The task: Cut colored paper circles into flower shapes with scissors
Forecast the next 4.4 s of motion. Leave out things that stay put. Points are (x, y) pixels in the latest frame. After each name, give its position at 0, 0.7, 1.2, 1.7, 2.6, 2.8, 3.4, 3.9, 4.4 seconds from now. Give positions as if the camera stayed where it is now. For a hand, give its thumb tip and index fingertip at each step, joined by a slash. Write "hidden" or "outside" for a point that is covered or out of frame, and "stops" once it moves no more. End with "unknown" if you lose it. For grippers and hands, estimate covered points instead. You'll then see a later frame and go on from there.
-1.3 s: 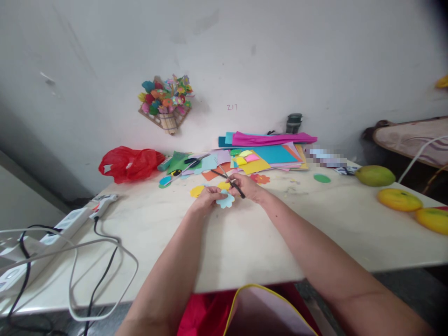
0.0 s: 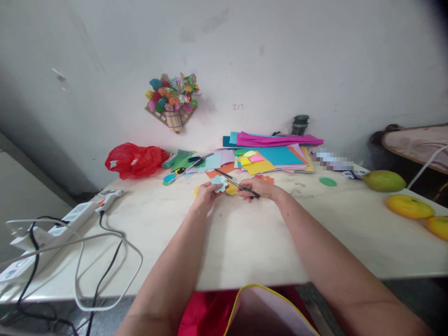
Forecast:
light blue paper flower: (219, 183) (225, 189) (228, 190) (227, 190) (219, 181) (218, 181) (220, 183) stops
left hand: (223, 185)/(222, 182) (229, 190)/(229, 188) (231, 192)/(230, 189) (231, 192)/(230, 190) (222, 183)/(221, 181) (221, 182)/(220, 180) (224, 185)/(222, 183) stops
right hand: (238, 197)/(239, 194) (235, 188)/(236, 179) (236, 190)/(234, 181) (236, 188)/(235, 180) (235, 189)/(238, 188) (234, 193)/(239, 192) (235, 197)/(237, 194) stops

